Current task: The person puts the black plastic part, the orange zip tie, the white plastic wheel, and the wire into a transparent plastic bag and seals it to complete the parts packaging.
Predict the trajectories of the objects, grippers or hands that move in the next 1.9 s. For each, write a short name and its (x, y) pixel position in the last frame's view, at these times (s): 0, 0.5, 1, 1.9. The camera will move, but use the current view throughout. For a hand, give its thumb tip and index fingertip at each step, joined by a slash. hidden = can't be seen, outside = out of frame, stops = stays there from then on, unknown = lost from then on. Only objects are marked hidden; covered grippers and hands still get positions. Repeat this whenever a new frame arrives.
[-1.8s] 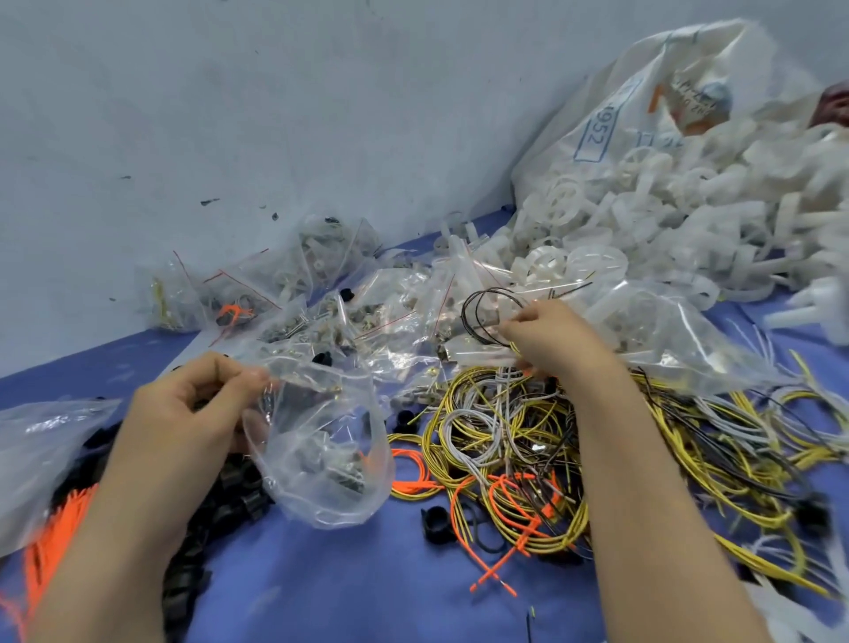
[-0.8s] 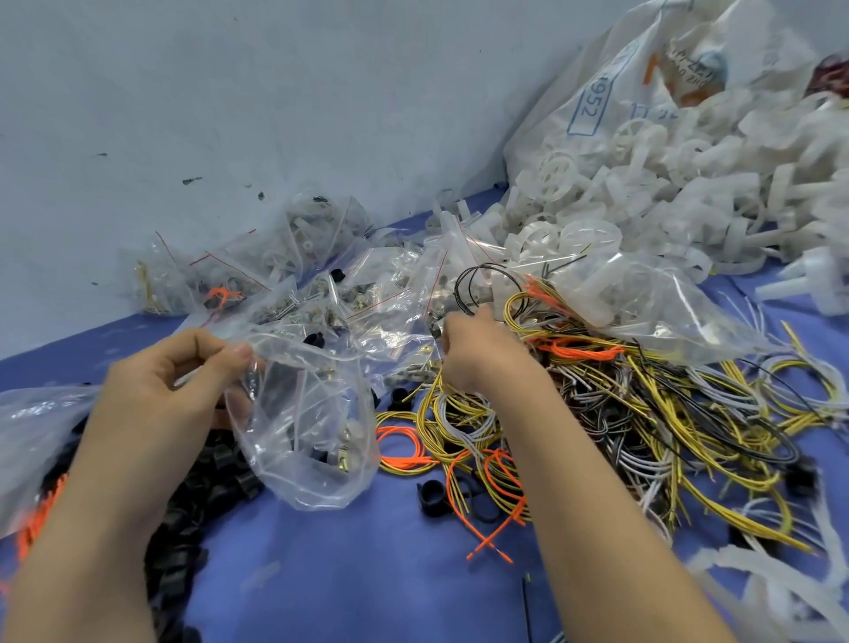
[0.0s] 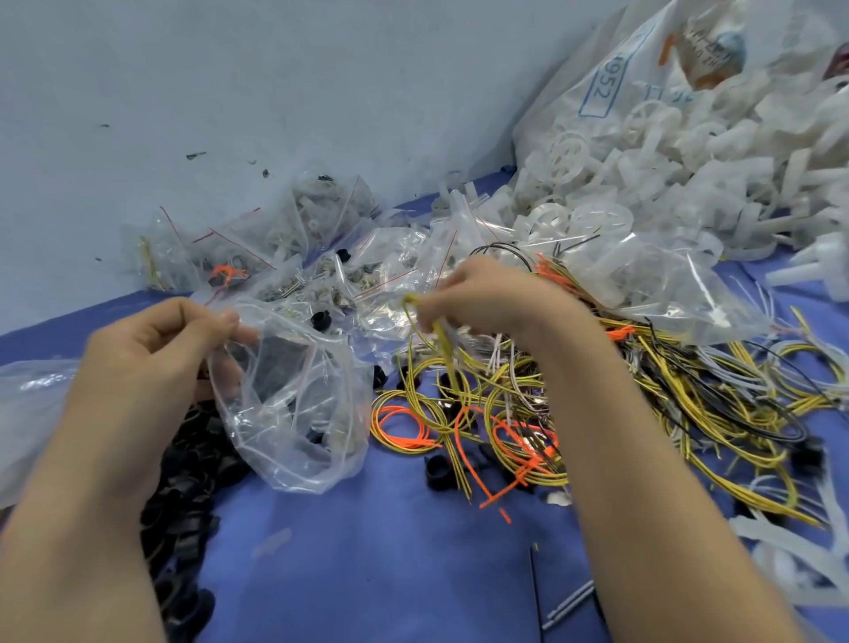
clear zip bag: (292, 402) (299, 398) (294, 395) (234, 398)
coiled orange zip ties: (402, 427) (402, 427) (402, 442) (385, 380)
yellow wire coil: (435, 338) (468, 284) (437, 313) (374, 370)
yellow wire coil: (403, 423) (403, 423) (391, 431) (377, 403)
left hand: (228, 305)/(247, 329) (244, 303)/(258, 330) (237, 302)/(254, 330) (135, 278)/(160, 311)
right hand: (417, 317)/(438, 329) (443, 271)/(445, 289) (391, 394)/(381, 379) (385, 364)/(406, 377)

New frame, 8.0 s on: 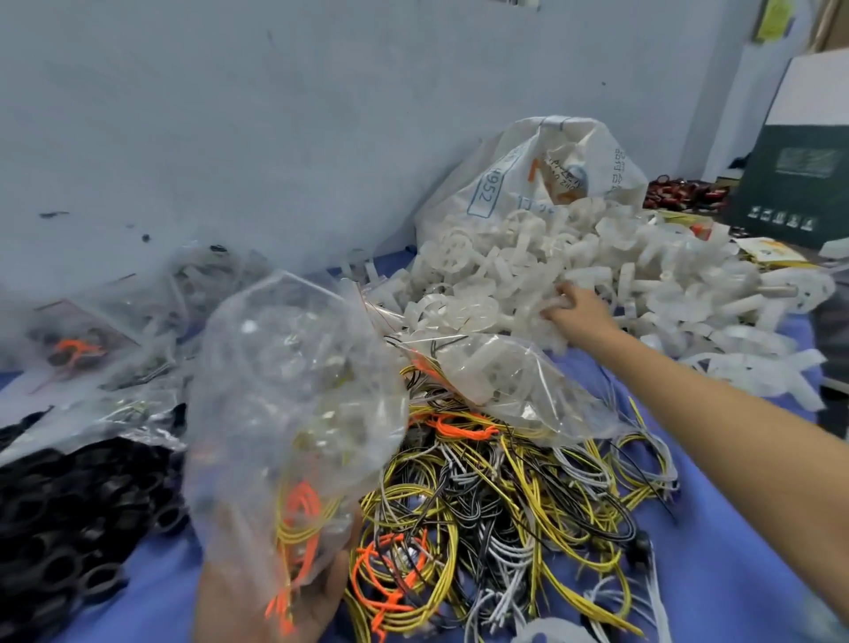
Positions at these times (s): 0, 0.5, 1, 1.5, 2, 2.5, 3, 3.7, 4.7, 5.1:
clear zip bag: hidden hidden (341, 458) (342, 460) (330, 442) (326, 554) (277, 557) (248, 561) (268, 620) (263, 631)
coiled orange zip ties: hidden hidden (290, 555) (294, 545) (282, 565) outside outside outside outside outside
yellow wire coil: hidden hidden (324, 484) (325, 486) (302, 494) (324, 575) (274, 547) (245, 593) (272, 587) (262, 598)
white plastic wheels: (547, 308) (447, 335) (371, 379) (375, 443) (356, 433) (309, 555) (256, 628) outside outside outside
right hand: (544, 309)/(548, 290) (473, 352)/(419, 327) (340, 286)/(329, 308) (332, 367)/(310, 315) (361, 297)/(371, 306) (239, 395)/(264, 375) (304, 441)/(355, 391) (384, 342)/(353, 314) (161, 439)/(156, 442) (161, 443)/(148, 448)

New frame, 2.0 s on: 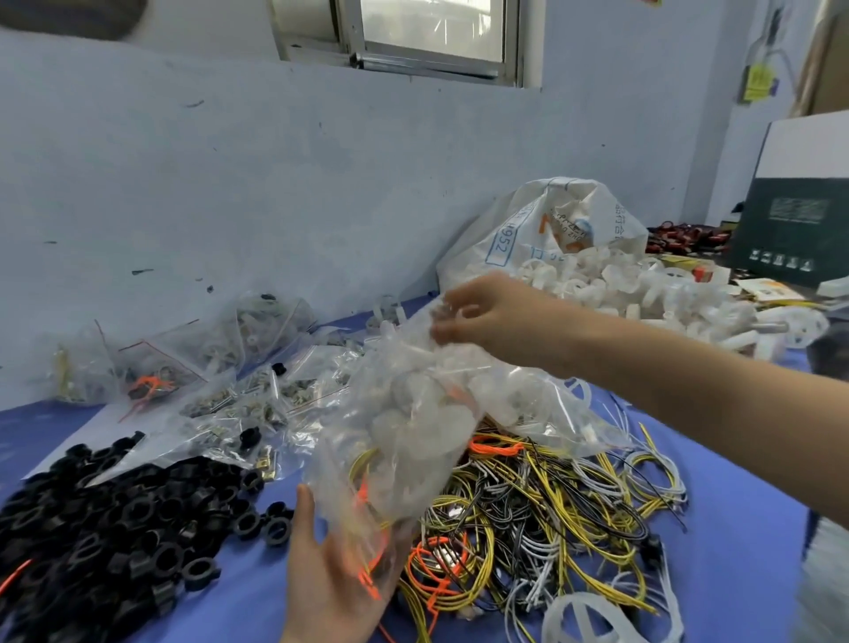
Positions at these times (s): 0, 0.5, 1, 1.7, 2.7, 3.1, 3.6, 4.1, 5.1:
clear zip bag: (398, 444) (426, 491) (389, 500) (369, 504) (388, 537) (387, 540) (386, 541) (383, 540) (379, 547)
coiled orange zip ties: (366, 537) (476, 551) (420, 587) (400, 599) (424, 598) (420, 603) (422, 597) (422, 594) (418, 590)
yellow wire coil: (378, 484) (426, 504) (386, 494) (369, 523) (389, 517) (385, 521) (386, 514) (387, 516) (382, 527)
white plastic wheels: (418, 437) (416, 492) (379, 544) (357, 558) (370, 576) (367, 580) (365, 577) (364, 578) (359, 590)
left hand: (315, 467)/(389, 455) (305, 443)/(305, 352) (274, 439)/(288, 455) (252, 425)/(244, 367) (303, 422)/(299, 430) (304, 435)/(304, 441) (323, 432)/(315, 449) (316, 434)/(314, 453) (336, 457)/(327, 476)
right hand: (426, 332)/(431, 339) (366, 392)/(383, 378) (403, 424)/(431, 395) (447, 363)/(423, 344) (310, 423)/(307, 425) (312, 425)/(305, 427) (321, 422)/(316, 424) (334, 424)/(332, 428) (349, 443)/(367, 443)

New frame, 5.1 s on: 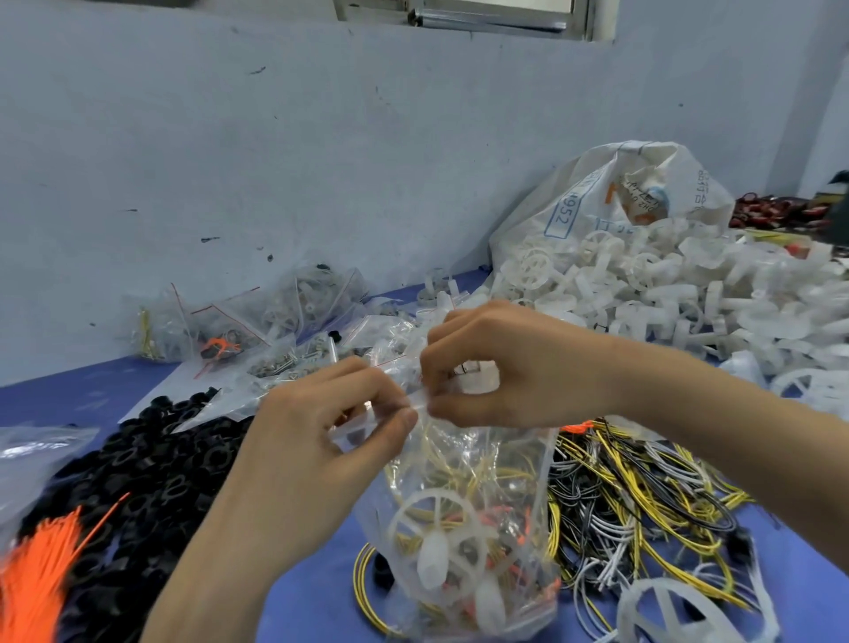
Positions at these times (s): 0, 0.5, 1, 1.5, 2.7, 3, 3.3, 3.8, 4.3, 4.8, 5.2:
clear zip bag: (462, 510) (457, 505) (450, 500) (450, 493) (462, 503) (453, 500) (452, 493) (458, 412) (398, 467) hidden hidden
coiled orange zip ties: (504, 557) (504, 558) (498, 560) (500, 556) (510, 556) (506, 555) (504, 553) (479, 510) (433, 510) hidden hidden
yellow wire coil: (464, 491) (464, 492) (458, 487) (456, 484) (462, 490) (456, 489) (459, 483) (424, 493) (392, 502) hidden hidden
white plastic wheels: (443, 550) (442, 549) (437, 544) (437, 544) (444, 550) (438, 546) (438, 540) (459, 399) (392, 424) hidden hidden
left hand: (419, 418)/(410, 436) (407, 415)/(390, 439) (397, 409)/(373, 436) (380, 413)/(367, 425) (408, 407)/(354, 436) (377, 409)/(322, 438) (358, 399)/(318, 435) (440, 448)/(410, 379) (318, 408)/(331, 411) (218, 496)/(207, 473) (249, 442)/(239, 420)
right hand: (427, 405)/(445, 407) (442, 393)/(462, 400) (461, 371)/(503, 376) (480, 361)/(541, 367) (468, 378)/(524, 382) (490, 367)/(549, 375) (521, 406)/(492, 401) (529, 356)/(476, 371) (394, 473)/(378, 479) (301, 398)/(332, 386) (279, 516)/(284, 468)

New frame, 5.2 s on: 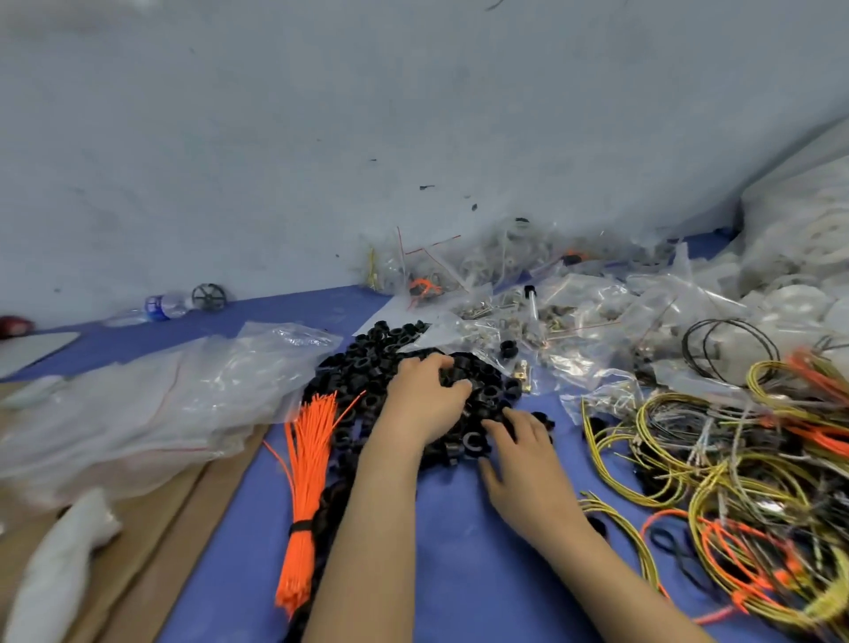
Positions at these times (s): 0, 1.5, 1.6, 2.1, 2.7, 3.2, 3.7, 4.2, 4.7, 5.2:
clear zip bag: hidden (712, 452) (722, 438) (734, 389) (608, 271) (622, 282) (546, 286) (549, 288) (613, 280) (667, 266)
black plastic ring: hidden hidden hidden hidden (801, 260) (760, 290) (733, 311) (713, 326) (795, 232) (726, 249)
small clear packet of metal hardware: (604, 395) (604, 395) (604, 395) (604, 395) (604, 395) (604, 395) (600, 383) (679, 336) (723, 258) (694, 281)
left hand: (465, 375)/(454, 354) (670, 296)/(705, 328) (626, 322)/(636, 328) (599, 367)/(595, 359) (602, 328)/(609, 333) (626, 336)/(626, 337) (558, 295)/(557, 303) (562, 297)/(560, 309) (654, 350)/(658, 347) (707, 359)/(746, 359)
right hand: (479, 447)/(484, 406) (696, 349)/(684, 349) (724, 365)/(717, 356) (791, 327)/(806, 316) (794, 230)/(802, 229) (717, 226)/(702, 225) (595, 407)/(581, 415) (720, 321)/(688, 313) (730, 243)/(762, 236) (711, 261)/(699, 234)

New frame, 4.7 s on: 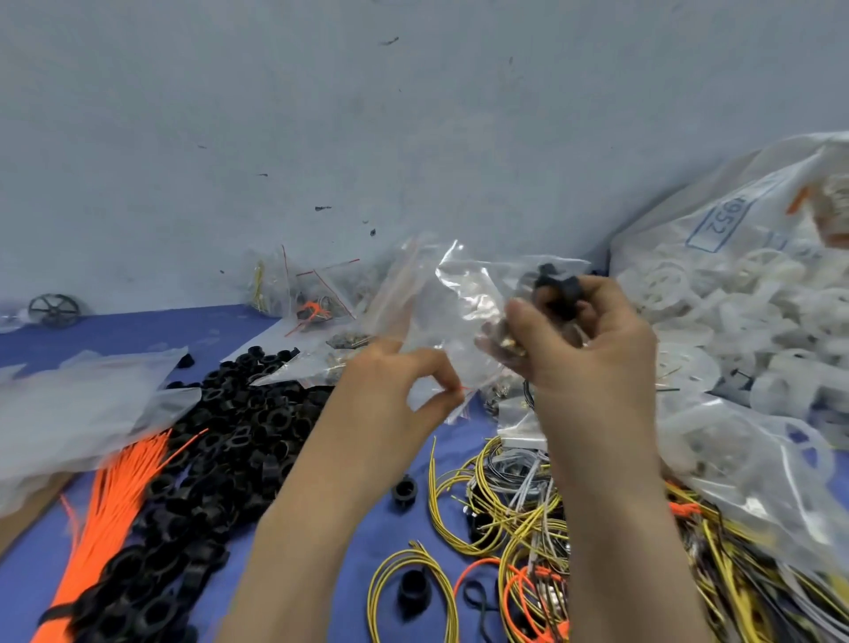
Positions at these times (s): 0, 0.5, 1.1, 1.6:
clear zip bag: (424, 325) (456, 316) (367, 381) (325, 382)
black plastic ring: (557, 292) (520, 301) (548, 303) hidden
small clear packet of metal hardware: (504, 312) (498, 329) (356, 456) (326, 475)
left hand: (461, 397)/(460, 395) (495, 410)/(509, 415) (406, 315)/(406, 305) (354, 284)/(358, 279)
right hand: (510, 297)/(531, 293) (505, 312)/(502, 284) (533, 299)/(538, 309) (490, 464)/(486, 467)

